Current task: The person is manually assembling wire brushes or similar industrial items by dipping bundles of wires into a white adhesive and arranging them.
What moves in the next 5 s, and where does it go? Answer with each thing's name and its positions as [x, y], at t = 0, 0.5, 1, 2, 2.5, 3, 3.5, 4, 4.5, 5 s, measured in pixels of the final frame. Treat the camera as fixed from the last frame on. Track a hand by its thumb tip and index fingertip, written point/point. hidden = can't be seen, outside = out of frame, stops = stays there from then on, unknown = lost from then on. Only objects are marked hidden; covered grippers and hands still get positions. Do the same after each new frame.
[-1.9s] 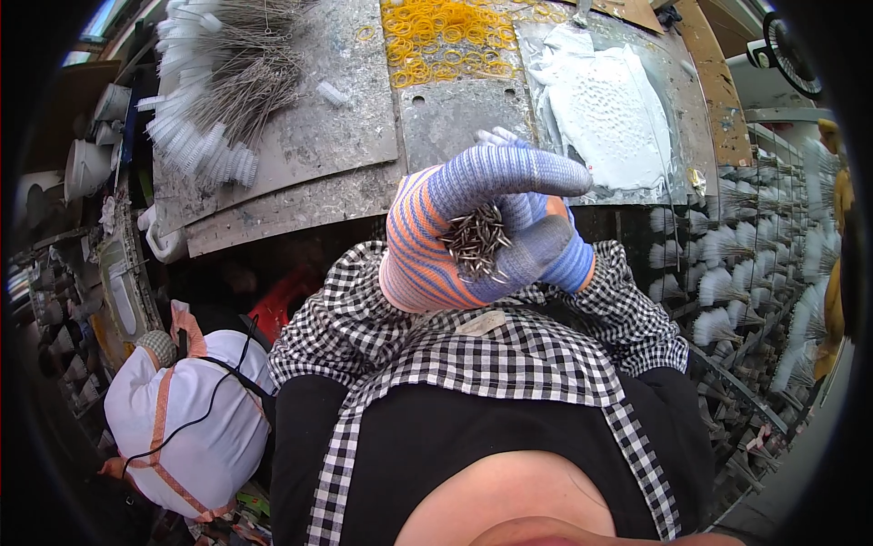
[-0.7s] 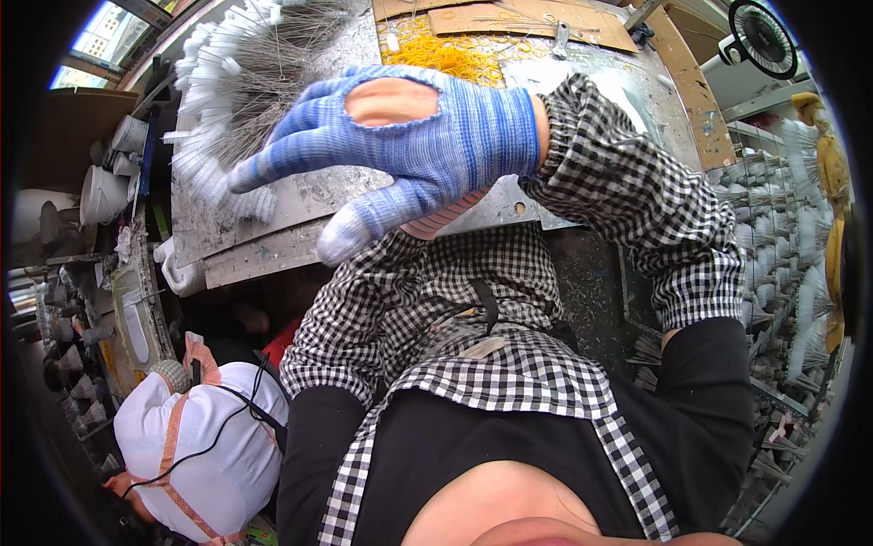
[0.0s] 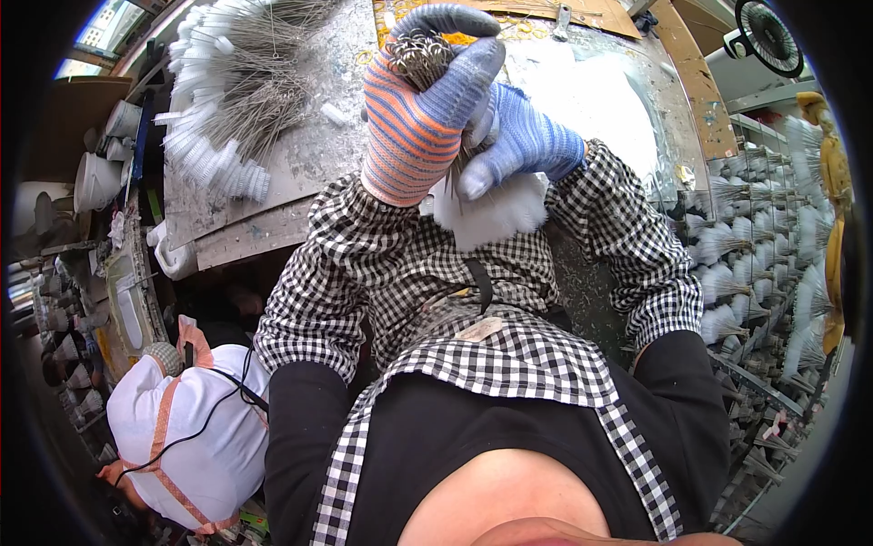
bundle of white-bristled wire brushes: [461, 150] [454, 147] [474, 177] [455, 160] [465, 165] [614, 156] [602, 153] [600, 154] [599, 166] [602, 166]
left hand: [499, 50]/[493, 33] [459, 97]/[470, 86] [500, 137]/[513, 124] [468, 132]/[487, 117] [483, 134]/[502, 127] [690, 124]/[696, 121] [679, 118]/[678, 119] [694, 123]/[686, 119] [676, 132]/[678, 134] [677, 129]/[679, 128]
right hand: [457, 189]/[405, 142] [424, 139]/[436, 127] [443, 158]/[445, 127] [422, 172]/[432, 154] [431, 181]/[435, 158] [603, 138]/[613, 107] [602, 113]/[624, 107] [607, 115]/[622, 110] [609, 122]/[624, 118] [595, 129]/[616, 116]

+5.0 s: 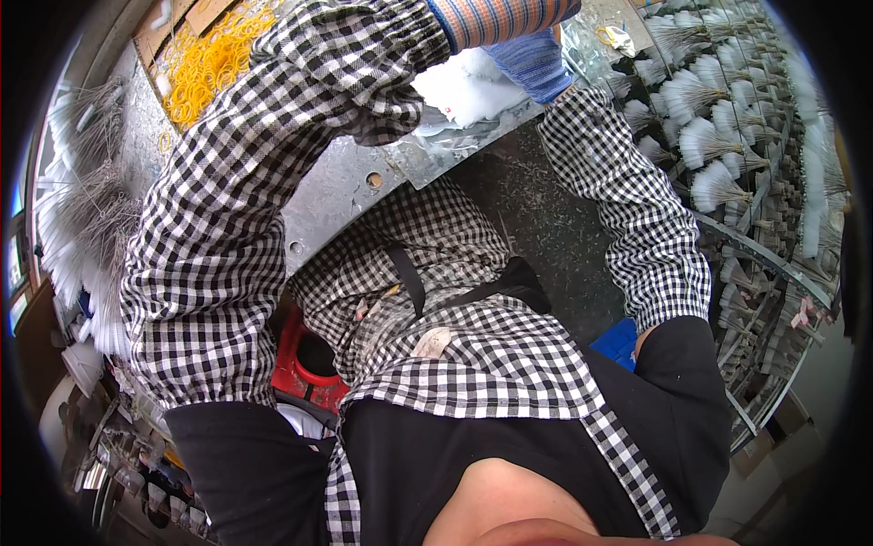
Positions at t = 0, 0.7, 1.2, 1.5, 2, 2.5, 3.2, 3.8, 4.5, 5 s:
bundle of white-bristled wire brushes: [484, 74] [499, 73] [500, 46] [214, 148] [201, 174] [173, 172] [249, 147] [292, 155] [240, 201] [288, 178]
yellow rubber band: hidden hidden hidden hidden hidden [152, 98] [268, 75] [277, 31] [176, 184] hidden
left hand: outside outside [558, 55]/outside [311, 132]/[314, 119] [263, 170]/[259, 168] [169, 104]/[171, 102] [300, 123]/[293, 108] [279, 121]/[270, 111] [245, 199]/[234, 131] [280, 204]/[295, 171]
right hand: [463, 23]/outside [466, 39]/outside [381, 89]/[390, 23] [316, 125]/[297, 88] [249, 61]/[249, 57] [166, 90]/[168, 79] [201, 85]/[177, 41] outside/[204, 9] unknown

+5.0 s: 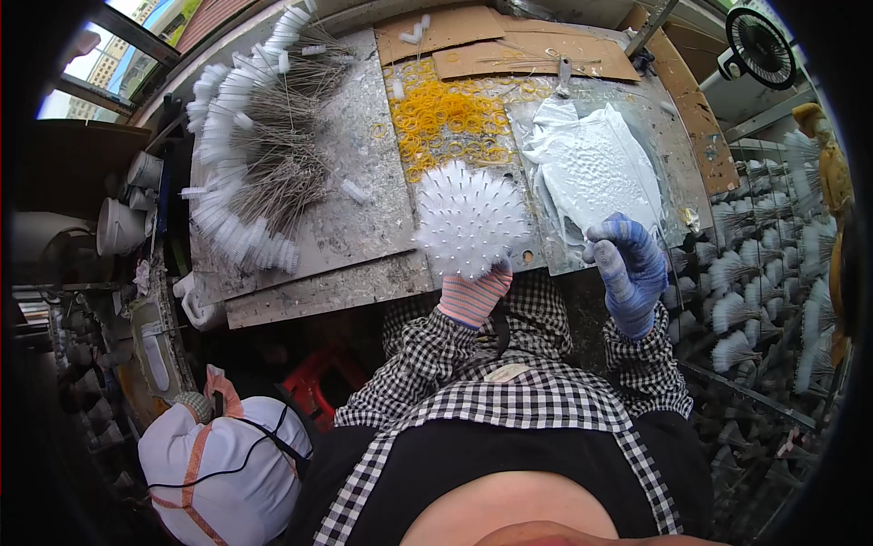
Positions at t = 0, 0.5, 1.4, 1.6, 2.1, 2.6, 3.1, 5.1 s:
bundle of white-bristled wire brushes: [469, 225] [468, 226] [485, 247] [498, 260] [522, 275] [522, 266] [515, 195] [606, 180]
yellow rubber band: hidden hidden hidden hidden hidden hidden [508, 114] [634, 192]
left hand: [452, 239]/[478, 224] [428, 240]/[450, 218] [451, 291]/[436, 270] [493, 308]/[459, 252] [535, 309]/[518, 257] [496, 236]/[495, 189] [533, 209]/[540, 184] [606, 170]/[632, 157]
right hand: [595, 247]/[594, 236] [581, 259]/[576, 252] [463, 269]/[449, 244] [473, 283]/[462, 253] [496, 303]/[494, 271] [515, 238]/[505, 223] [552, 171]/[542, 155] [586, 193]/[595, 181]

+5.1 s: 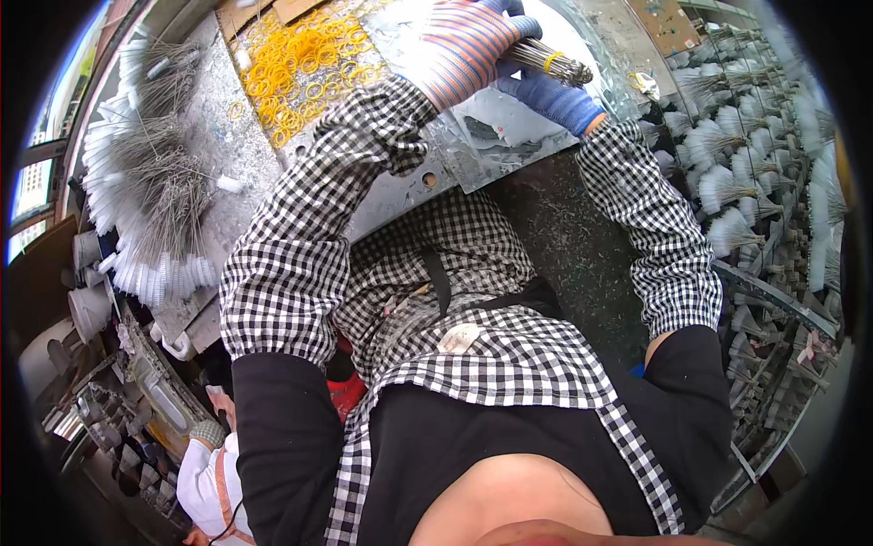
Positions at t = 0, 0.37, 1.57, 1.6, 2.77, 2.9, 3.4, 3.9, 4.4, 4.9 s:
bundle of white-bristled wire brushes: [511, 57] [320, 78] [282, 201] [282, 201] [320, 179] [325, 169] [402, 92] [524, 60] [518, 66] [515, 67]
yellow rubber band: [550, 63] [245, 122] [243, 213] [238, 209] [259, 106] [263, 92] [398, 56] [547, 56] [536, 62] [535, 63]
left hand: [502, 45]/[531, 18] [293, 96]/[331, 68] [259, 211]/[283, 164] [252, 215]/[277, 168] [332, 155]/[289, 78] [335, 138]/[300, 61] [406, 46]/outside [533, 35]/[550, 26] [524, 48]/[543, 38] [514, 47]/[545, 37]
right hand: [495, 79]/[505, 62] [616, 167]/[628, 153] [474, 203]/[479, 190] [476, 199]/[479, 185] [393, 176]/[375, 168] [400, 162]/[385, 155] [442, 87]/[441, 68] [499, 59]/[504, 45] [490, 69]/[498, 57] [493, 73]/[501, 59]

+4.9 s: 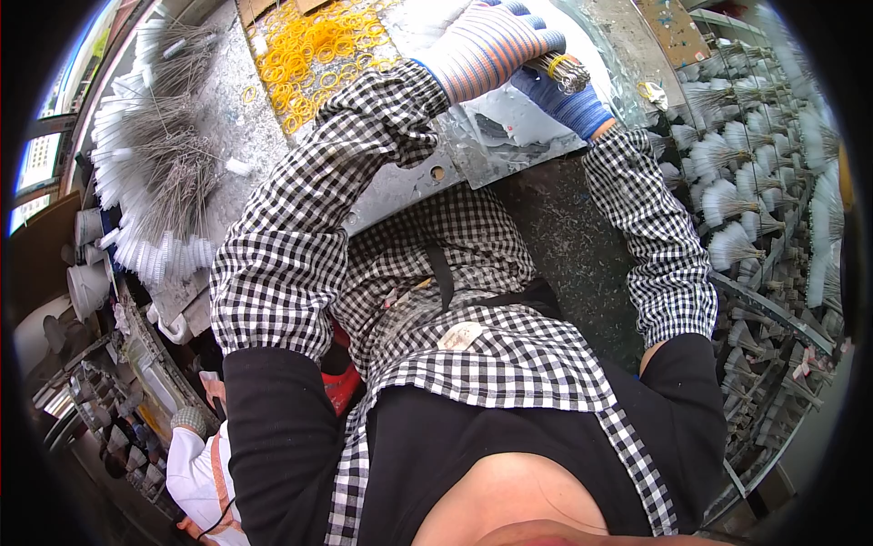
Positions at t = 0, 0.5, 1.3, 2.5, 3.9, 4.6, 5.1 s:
bundle of white-bristled wire brushes: [532, 68] [517, 46] [153, 131] [156, 112] hidden hidden hidden
yellow rubber band: [554, 64] [471, 12] hidden hidden hidden hidden hidden
bundle of white-bristled wire brushes: hidden hidden hidden hidden [188, 233] [189, 253] [212, 299]
left hand: [535, 47]/[565, 40] [489, 28]/outside [103, 108]/[112, 98] [110, 85]/[91, 110] [320, 230]/[298, 206] [214, 224]/[197, 208] [235, 258]/[223, 246]
right hand: [510, 74]/[517, 61] [543, 40]/[549, 26] unknown

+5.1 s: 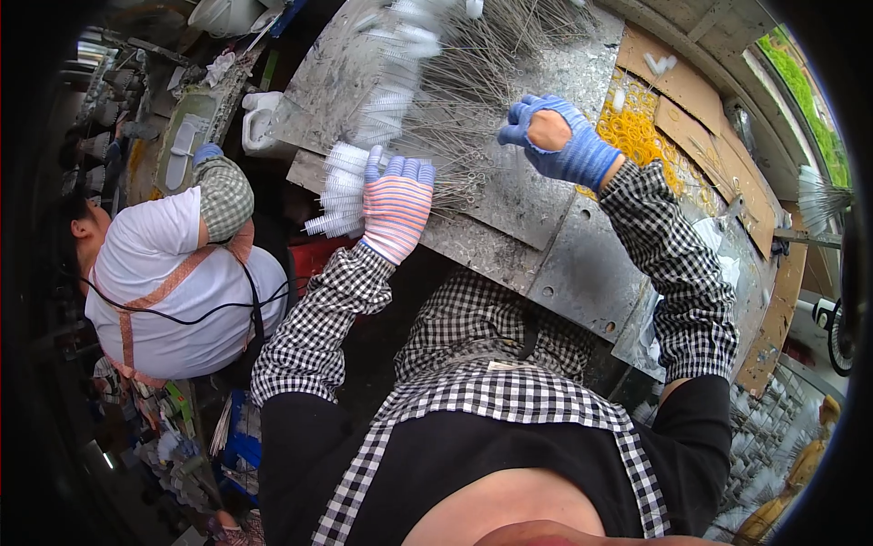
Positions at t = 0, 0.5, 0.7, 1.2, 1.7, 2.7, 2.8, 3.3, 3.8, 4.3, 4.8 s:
bundle of white-bristled wire brushes: [382, 194] [381, 192] [388, 209] [364, 220] [602, 301] [561, 327] [553, 325] [535, 338] [538, 323] [541, 335] [537, 340]
left hand: [424, 185]/[424, 164] [430, 200]/[434, 163] [427, 201]/[428, 184] [387, 208]/[379, 167] [599, 205]/[636, 209] [586, 301]/[580, 256] [561, 311]/[559, 279] [555, 329]/[560, 298] [543, 325]/[556, 291] [547, 325]/[558, 292] [535, 330]/[541, 323]
right hand: [524, 143]/[506, 142] [446, 147]/[436, 139] [459, 109]/[454, 99] [519, 156]/[509, 144] [603, 238]/[607, 211] [537, 326]/[550, 272] [534, 324]/[541, 278] [542, 356]/[541, 294] [548, 335]/[558, 295] [540, 332]/[545, 291] [555, 331]/[567, 306]

